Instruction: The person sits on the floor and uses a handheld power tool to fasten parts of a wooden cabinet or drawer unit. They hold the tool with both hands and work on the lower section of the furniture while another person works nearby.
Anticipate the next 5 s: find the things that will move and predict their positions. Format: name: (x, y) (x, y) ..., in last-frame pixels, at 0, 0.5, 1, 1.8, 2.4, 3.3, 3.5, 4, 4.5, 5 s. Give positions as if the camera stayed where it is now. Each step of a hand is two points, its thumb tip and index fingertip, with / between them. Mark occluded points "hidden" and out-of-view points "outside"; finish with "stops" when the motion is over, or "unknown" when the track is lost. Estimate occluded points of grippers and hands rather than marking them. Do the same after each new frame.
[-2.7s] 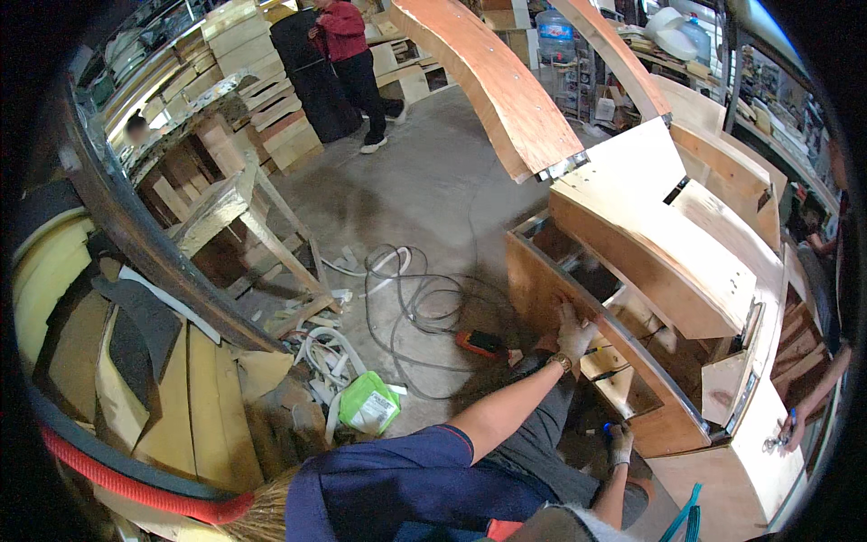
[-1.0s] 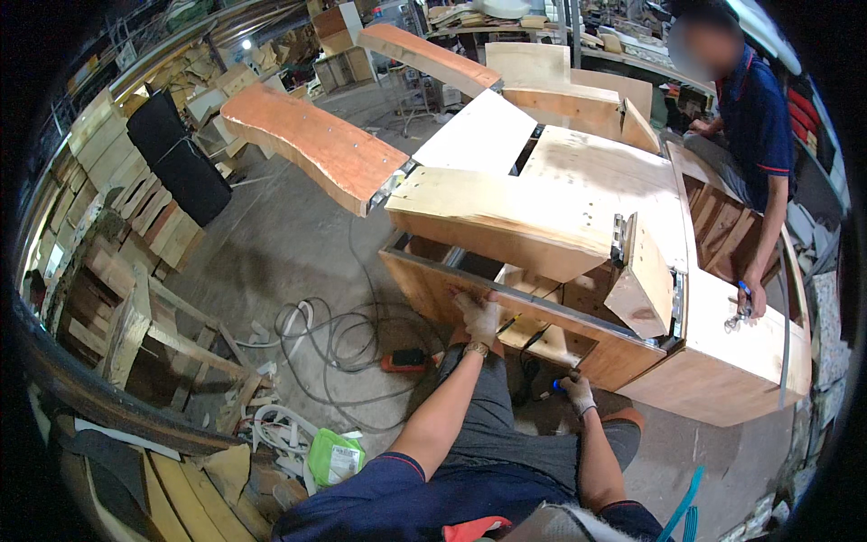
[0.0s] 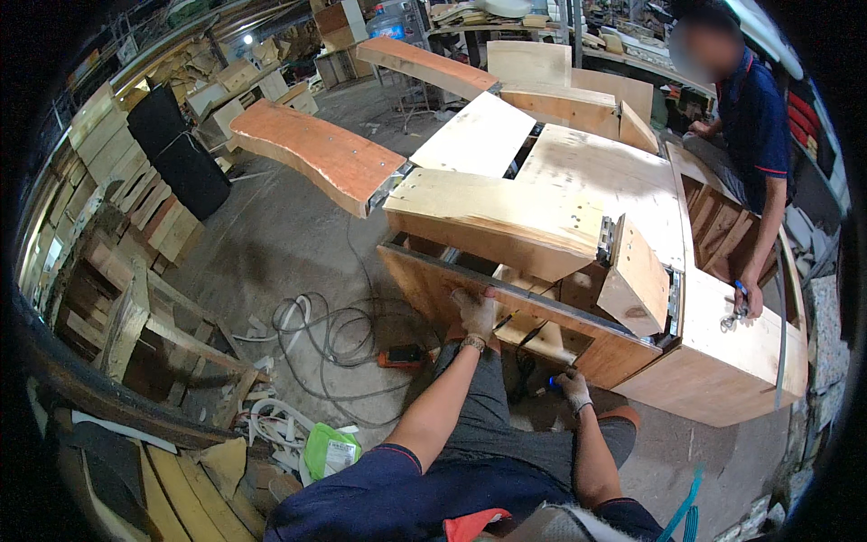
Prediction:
left hand: (493, 286)/(453, 287) (498, 286)/(457, 284) (496, 287)/(453, 286) (495, 285)/(455, 285) (480, 285)/(451, 283) (480, 286)/(462, 283) (484, 285)/(468, 282) (481, 290)/(468, 289) (482, 289)/(471, 288) (492, 302)/(480, 290)

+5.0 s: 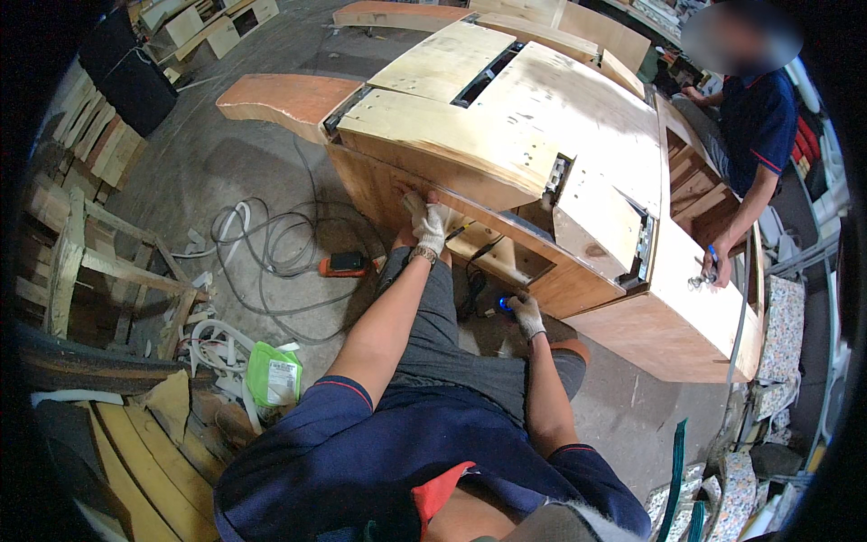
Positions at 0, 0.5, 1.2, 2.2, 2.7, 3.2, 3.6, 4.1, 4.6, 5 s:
left hand: (438, 212)/(426, 199) (422, 200)/(403, 193) (432, 192)/(405, 191) (433, 192)/(395, 192) (434, 192)/(397, 192) (426, 192)/(395, 192) stops

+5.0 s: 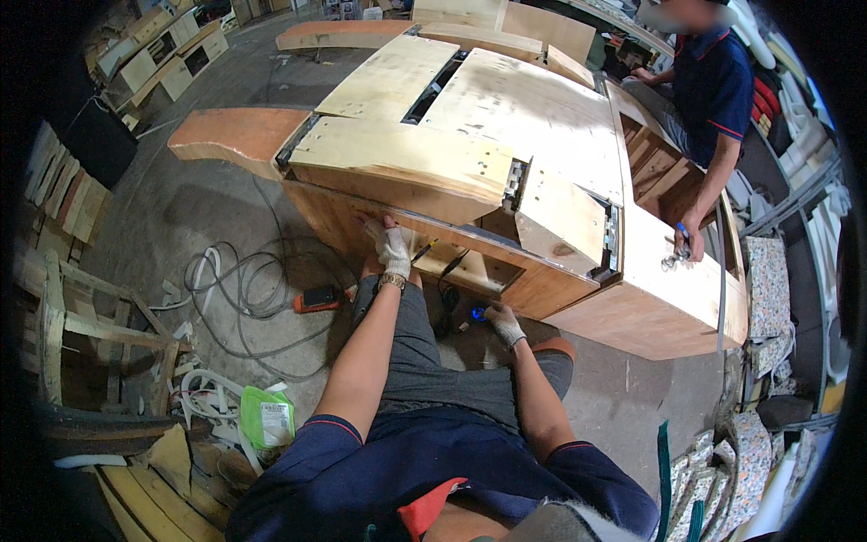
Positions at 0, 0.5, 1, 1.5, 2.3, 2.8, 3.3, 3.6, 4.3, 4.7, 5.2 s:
left hand: (385, 217)/(359, 216) (387, 216)/(361, 215) (386, 215)/(358, 213) (361, 215)/(335, 214) (335, 121)/(313, 123) stops

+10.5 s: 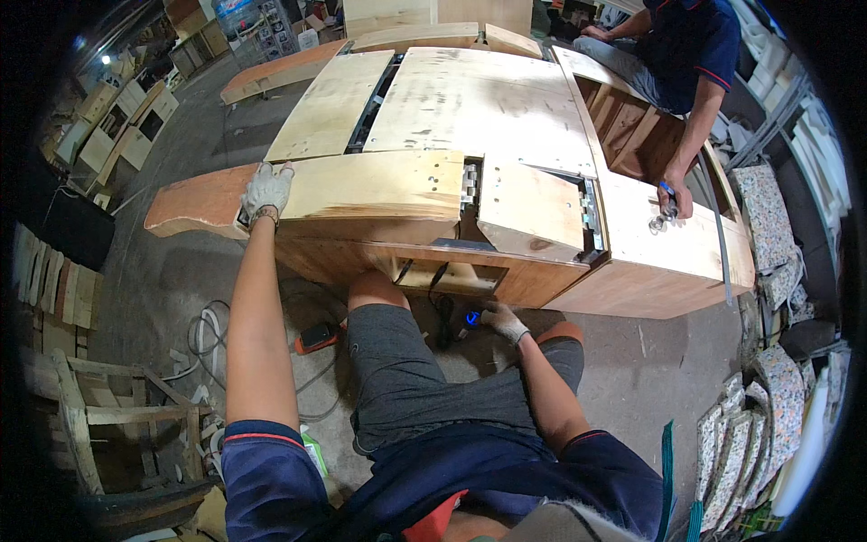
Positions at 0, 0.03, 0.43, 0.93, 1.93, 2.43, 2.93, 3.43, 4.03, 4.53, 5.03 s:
left hand: (287, 165)/(266, 171) (289, 165)/(267, 171) (284, 164)/(264, 169) (287, 162)/(266, 166) (263, 168)/(247, 166) (273, 162)/(256, 164) (279, 163)/(256, 160) (286, 159)/(264, 162) (269, 167)/(255, 172) (276, 163)/(258, 168) (280, 161)/(262, 169)

